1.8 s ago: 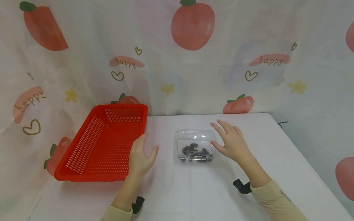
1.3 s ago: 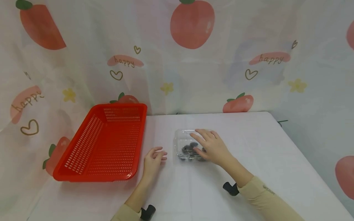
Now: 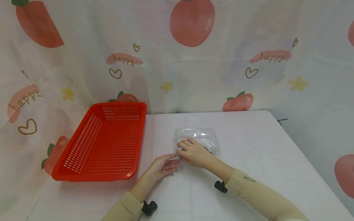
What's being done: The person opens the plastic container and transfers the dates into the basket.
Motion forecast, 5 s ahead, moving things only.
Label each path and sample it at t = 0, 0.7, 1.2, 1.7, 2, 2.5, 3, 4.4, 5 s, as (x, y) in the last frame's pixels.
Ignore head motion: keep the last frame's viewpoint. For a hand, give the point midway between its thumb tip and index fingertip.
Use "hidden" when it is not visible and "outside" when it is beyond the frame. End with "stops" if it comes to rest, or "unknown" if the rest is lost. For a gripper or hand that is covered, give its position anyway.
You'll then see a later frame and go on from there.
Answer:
right hand: (185, 154) (185, 154) (185, 154) (185, 153) (184, 153) (185, 154) (184, 154) (182, 142) (182, 133)

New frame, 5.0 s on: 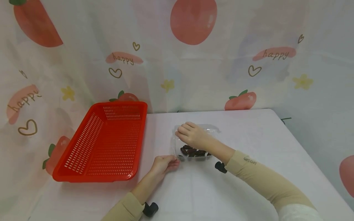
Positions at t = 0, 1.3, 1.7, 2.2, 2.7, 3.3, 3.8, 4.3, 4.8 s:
right hand: (184, 133) (183, 108) (183, 106) (185, 106) (183, 109) (182, 117) (184, 114) (191, 109) (212, 117)

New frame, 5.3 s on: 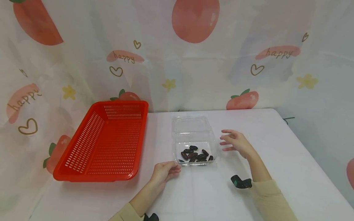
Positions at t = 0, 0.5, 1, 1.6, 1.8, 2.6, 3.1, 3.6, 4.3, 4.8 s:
dark brown date: (194, 147) (194, 147) (194, 147) (194, 147) (194, 147) (194, 149) (195, 148) (195, 147) (196, 142) (187, 132)
left hand: (184, 164) (184, 164) (183, 163) (182, 147) (189, 144) (198, 146) (198, 146) (199, 146) (200, 141) (190, 133)
right hand: (228, 133) (224, 143) stops

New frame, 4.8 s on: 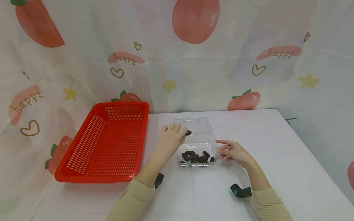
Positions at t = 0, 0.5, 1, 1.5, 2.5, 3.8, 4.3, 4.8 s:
dark brown date: (188, 133) (159, 130) (133, 134) (115, 136) (118, 146) hidden (114, 152) (114, 152)
left hand: (190, 134) (163, 133) (138, 138) (120, 139) (123, 147) (138, 139) (166, 142) (189, 149)

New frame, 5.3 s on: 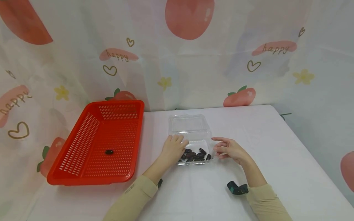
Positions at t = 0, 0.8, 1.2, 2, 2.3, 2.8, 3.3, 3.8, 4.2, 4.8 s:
dark brown date: (188, 151) (188, 149) (190, 147) (194, 141) (190, 134) (172, 125) (148, 127) (129, 135) (120, 141) (123, 148)
left hand: (191, 145) (192, 148) (194, 146) (196, 141) (192, 135) (174, 127) (151, 131) (133, 140) (125, 144) (128, 149)

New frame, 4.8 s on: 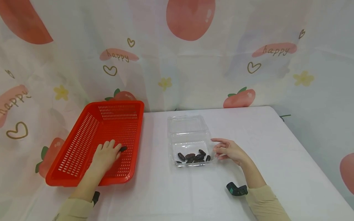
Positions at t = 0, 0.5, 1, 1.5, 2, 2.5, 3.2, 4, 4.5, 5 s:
dark brown date: (123, 149) (124, 156) stops
dark brown date: (181, 157) (181, 157) (181, 157) (181, 157) (181, 157) (181, 157) (183, 158) (184, 157) (187, 154) (188, 147)
left hand: (127, 150) (128, 152) (133, 143) (163, 145) (184, 149) (188, 152) (190, 150) (191, 155) (192, 153) (193, 147)

